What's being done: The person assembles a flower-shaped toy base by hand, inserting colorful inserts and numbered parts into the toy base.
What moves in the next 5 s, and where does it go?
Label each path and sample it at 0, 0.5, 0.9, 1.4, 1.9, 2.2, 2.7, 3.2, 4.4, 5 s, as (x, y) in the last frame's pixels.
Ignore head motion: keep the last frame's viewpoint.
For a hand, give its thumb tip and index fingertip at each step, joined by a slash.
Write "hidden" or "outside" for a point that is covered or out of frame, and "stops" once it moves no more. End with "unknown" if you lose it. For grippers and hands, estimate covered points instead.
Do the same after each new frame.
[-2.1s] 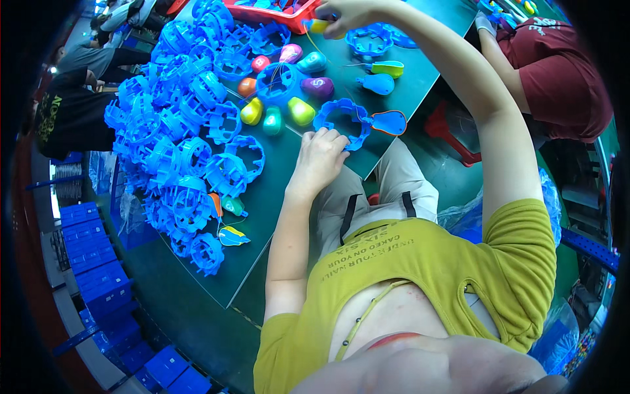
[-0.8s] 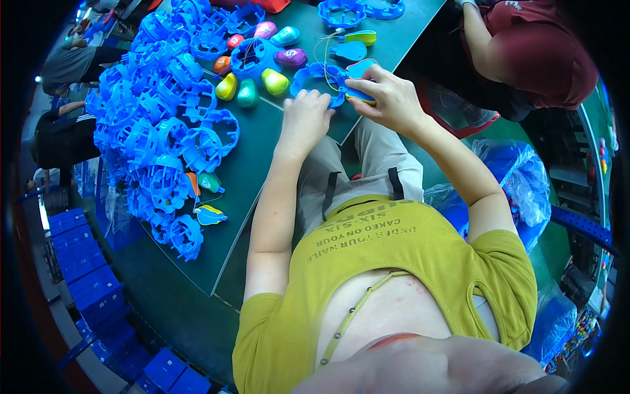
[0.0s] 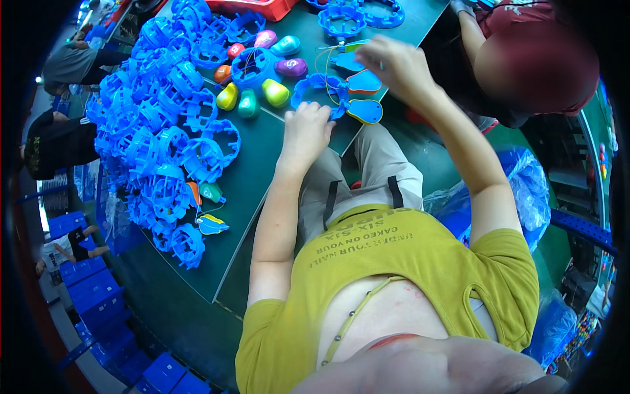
blue toy base ring: (321, 97) (322, 93) (323, 91) (323, 91) (325, 91) (331, 94) (335, 105) (340, 102) (322, 96) (321, 97)
yellow petal piece: (365, 111) (368, 96) (370, 86) (371, 86) (371, 88) (375, 89) (362, 72) (360, 66) (364, 58) (336, 45)
teal petal piece: (348, 61) (356, 54) (362, 113) (361, 117) (360, 120) (371, 120) (380, 93) (381, 84) hidden hidden
lime green petal piece: (356, 45) (356, 45) (356, 45) (356, 45) (356, 45) (368, 52) (361, 28) (383, 119) (376, 131) (377, 107)
left hand: (332, 124)/(326, 116) (342, 121)/(330, 114) (348, 116)/(335, 115) (347, 116)/(336, 116) (342, 121)/(336, 113) (322, 125)/(326, 109) (343, 133)/(344, 123) (350, 129)/(354, 118) (343, 131)/(344, 126) (344, 123)/(344, 113)
right hand: (356, 72)/(357, 62) (363, 80)/(355, 53) (365, 123)/(353, 102) (363, 123)/(351, 105) (366, 127)/(352, 108) (380, 56)/(353, 41) (369, 52)/(350, 26) (373, 125)/(374, 103) (341, 103)/(336, 101) (318, 90)/(304, 89)

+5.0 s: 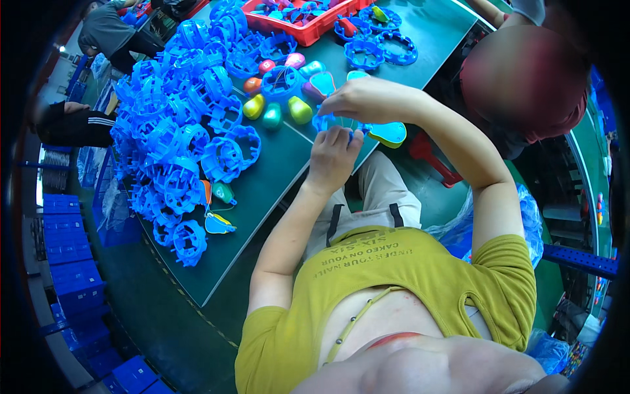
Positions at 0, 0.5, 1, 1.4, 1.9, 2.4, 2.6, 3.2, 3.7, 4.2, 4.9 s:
blue toy base ring: (340, 120) (348, 124) (354, 122) (354, 126) (325, 149) (330, 142) (332, 148) (336, 141) (333, 142) (336, 145) (342, 139)
yellow petal piece: (358, 76) (363, 92) (373, 91) (365, 93) (325, 111) (325, 108) (322, 109) (320, 108) stops
teal petal piece: hidden (381, 106) (388, 107) (385, 105) (350, 117) (347, 110) (348, 111) (345, 107) (342, 107) (347, 107) (342, 101)
lime green petal piece: (388, 133) (385, 131) (385, 130) (394, 131) (369, 144) (370, 128) (371, 132) (371, 122) (367, 121) (371, 124) (369, 111)
purple petal piece: hidden hidden hidden hidden (369, 90) (372, 111) (373, 122) (375, 151) (371, 160) (376, 163) (384, 143)
light blue petal piece: hidden hidden hidden outside (351, 93) (351, 86) (351, 86) (351, 86) (351, 86) (349, 87) (382, 96)
pink petal piece: hidden hidden hidden outside (334, 91) (336, 83) stops
red petal piece: hidden hidden hidden outside (389, 93) (388, 89) (387, 87) (385, 81) stops
left hand: (357, 145)/(358, 136) (360, 151)/(363, 138) (363, 145)/(364, 136) (364, 153)/(368, 140) (346, 166)/(344, 160) (352, 163)/(351, 142) (344, 171)/(338, 147) (354, 165)/(347, 157) (351, 167)/(345, 149) (335, 173)/(334, 165) (349, 168)/(345, 163)
right hand: (341, 112)/(328, 110) outside outside outside (332, 43)/(331, 42) (364, 84)/(361, 79) (367, 75)/(364, 67) (368, 158)/(362, 140) (368, 146)/(365, 128) (351, 80)/(344, 75) (383, 92)/(369, 80)

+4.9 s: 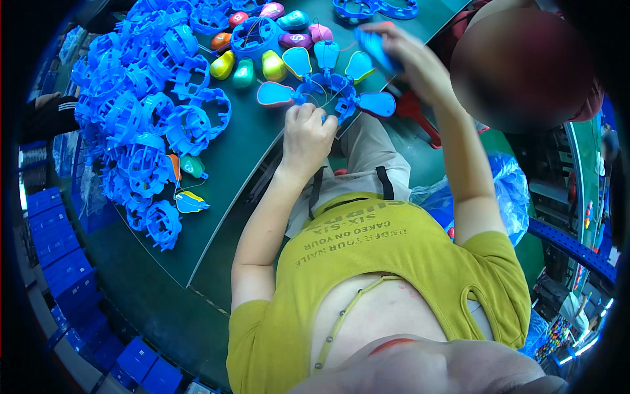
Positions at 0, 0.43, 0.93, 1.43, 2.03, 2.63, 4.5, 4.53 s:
blue toy base ring: (326, 98) (330, 94) (332, 92) (333, 96) (333, 97) (349, 86) (342, 83) (343, 83)
yellow petal piece: (297, 62) (298, 60) (298, 59) (302, 59) (300, 61) (298, 84) (289, 88) (289, 88)
teal petal piece: (327, 54) (325, 52) (325, 51) (329, 52) (335, 52) (316, 53) (301, 56) (300, 56)
lime green petal piece: (359, 66) (362, 62) (364, 60) (368, 64) (364, 61) (351, 45) (338, 39) (336, 39)
purple petal piece: (376, 103) (381, 92) (382, 87) (384, 97) (383, 91) (385, 60) (375, 53) (374, 53)
light blue petal piece: (378, 50) (366, 124) (365, 125) (364, 135) (370, 131) (398, 96) (391, 84) (391, 84)
pink petal piece: (321, 33) (321, 33) (321, 33) (321, 33) (337, 37) (399, 121) (380, 116) (381, 117)
red petal piece: (381, 35) (381, 35) (381, 35) (381, 35) (381, 35) (381, 35) (328, 6) (328, 8)
left hand: (334, 129)/(330, 125) (339, 123)/(334, 120) (340, 123)/(336, 121) (324, 125)/(338, 112) (325, 127)/(344, 117) (359, 119)/(356, 107) (336, 114)/(344, 102) (337, 114)/(345, 102)
right hand: (379, 46)/(362, 32) (367, 112)/(363, 105) (360, 110)/(360, 107) (366, 38)/(360, 35) (357, 39)/(323, 39) (390, 126)/(396, 104) (331, 16)/outside (328, 17)/outside

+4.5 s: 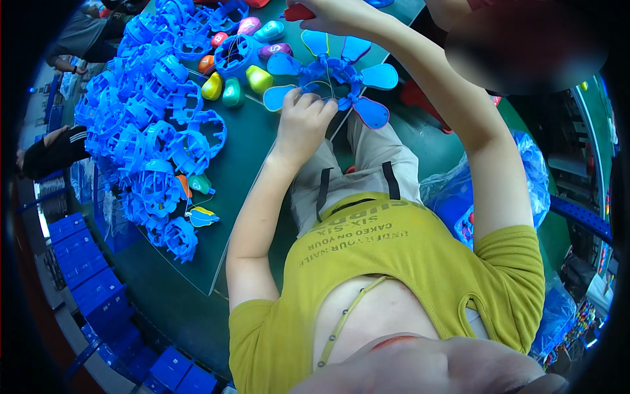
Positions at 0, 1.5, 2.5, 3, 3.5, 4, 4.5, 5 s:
blue toy base ring: (330, 84) (335, 76) (319, 103) (311, 116) (312, 120) (302, 160) (302, 120) (321, 45)
yellow petal piece: (278, 98) (288, 99) (286, 142) (274, 176) (281, 189) (288, 218) (288, 181) (320, 99)
teal petal piece: (282, 65) (285, 67) (256, 113) (241, 140) (235, 155) (260, 207) (267, 142) (277, 85)
lime green petal piece: (315, 41) (306, 40) (278, 65) (254, 97) (244, 106) (226, 162) (244, 103) (262, 57)
purple petal piece: (355, 48) (348, 36) (323, 47) (283, 70) (278, 71) (249, 106) (232, 75) (273, 24)
light blue petal piece: (379, 77) (379, 57) (365, 70) (341, 79) (341, 73) (314, 94) (289, 47) (307, 2)
pink petal piece: (371, 112) (384, 86) (374, 106) (357, 114) (364, 101) (346, 112) (353, 74) (347, 1)
red petal piece: (299, 13) (361, 108) (347, 153) (338, 171) (357, 165) (357, 181) (362, 149) (377, 35)
left hand: (329, 115)/(334, 102) (343, 105)/(339, 106) (284, 118)/(285, 111) (300, 121)/(301, 116) (304, 144)/(314, 131) (294, 136)/(294, 122) (291, 94)/(287, 85) (258, 0)/outside
right hand: (302, 22)/(299, 2) (352, 120)/(353, 105) (338, 115)/(327, 114) (325, 133)/(318, 132) (330, 131)/(318, 121) (327, 147)/(310, 142) (324, 96)/(304, 90) (366, 22)/(301, 24)

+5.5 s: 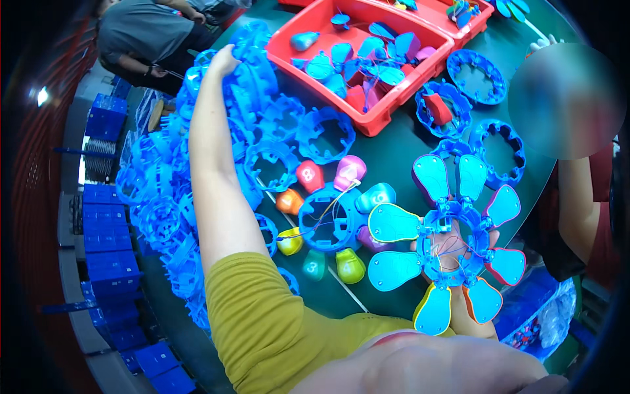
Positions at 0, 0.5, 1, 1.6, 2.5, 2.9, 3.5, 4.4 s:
blue toy base ring: (453, 243) (451, 240) (473, 295) (473, 316) (458, 313) (455, 322) (418, 330) (408, 348)
yellow petal piece: (433, 310) (426, 299) (444, 334) (440, 344) (423, 353) (418, 357) (383, 361) (370, 375)
teal petal piece: (394, 270) (391, 255) (415, 303) (419, 316) (401, 329) (399, 337) hidden hidden
lime green petal piece: (394, 224) (392, 217) (417, 268) (426, 292) (402, 303) (402, 315) hidden hidden
purple petal piece: (431, 178) (430, 179) (461, 242) (464, 274) (434, 273) (434, 287) hidden hidden
light blue petal piece: (471, 176) (471, 177) (509, 251) (507, 281) (484, 266) (483, 280) (436, 289) (416, 313)
pink petal piece: (503, 206) (504, 207) (529, 281) (522, 305) (514, 289) (513, 300) (471, 303) (452, 323)
red petal piece: (506, 266) (504, 265) (514, 323) (498, 341) (496, 334) (495, 342) (455, 345) (437, 358)
blue ring cover: (250, 43) (237, 45) (331, 293) (340, 302) (340, 293) (335, 286) (376, 382) (380, 375)
left hand: (242, 62)/(234, 44) (204, 71)/(200, 46) (302, 311)/(296, 283) (338, 325)/(342, 275) (359, 317)/(339, 268) (358, 313)/(338, 259) outside/(344, 352) outside/(367, 336)
right hand: (502, 234)/(446, 193) (498, 232)/(449, 195) (521, 293)/(478, 263) (518, 319)/(481, 295) (508, 306)/(459, 280) (505, 323)/(456, 283) (455, 321)/(423, 300) (436, 342)/(398, 316)

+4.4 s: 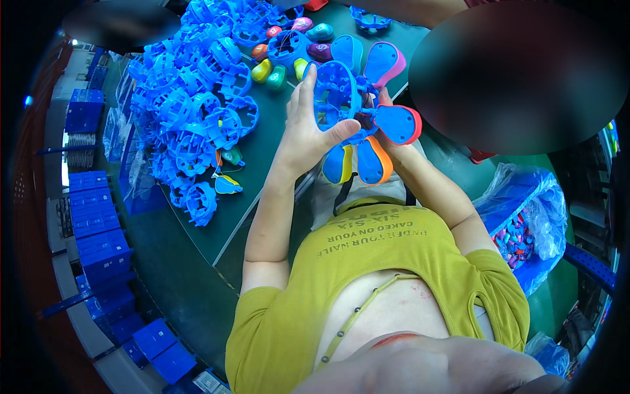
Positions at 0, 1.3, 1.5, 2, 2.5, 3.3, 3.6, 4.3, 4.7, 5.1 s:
yellow petal piece: (338, 164) (342, 164) (342, 167) (349, 170) (355, 169) (353, 169) (346, 172) (342, 168) stops
pink petal piece: (384, 63) (377, 65) (377, 66) (374, 62) (369, 63) (375, 61) (381, 65) (366, 69) (372, 72) (367, 68)
red petal piece: (399, 124) (389, 133) (390, 135) (393, 130) (392, 133) (396, 128) (393, 138) (371, 141) (372, 146) (371, 138)
blue ring cover: (333, 98) (337, 102) (335, 103) (339, 106) (337, 111) (336, 110) (340, 109) (337, 111) (340, 109) (342, 109)
left hand: (365, 131)/(311, 66) (367, 141)/(314, 70) (367, 139)/(316, 68) (371, 143)/(318, 69) (370, 140)/(316, 71) (363, 133)/(318, 72) (366, 145)/(316, 71) (340, 140)/(321, 73) (355, 142)/(321, 71) (353, 128)/(321, 71)
right hand: (378, 79)/(341, 77) (373, 84)/(345, 71) (373, 87)/(347, 72) (369, 85)/(350, 64) (372, 83)/(343, 78) (375, 80)/(342, 79) (372, 87)/(347, 72) (365, 93)/(348, 80) (369, 96)/(351, 78) (365, 90)/(346, 84)

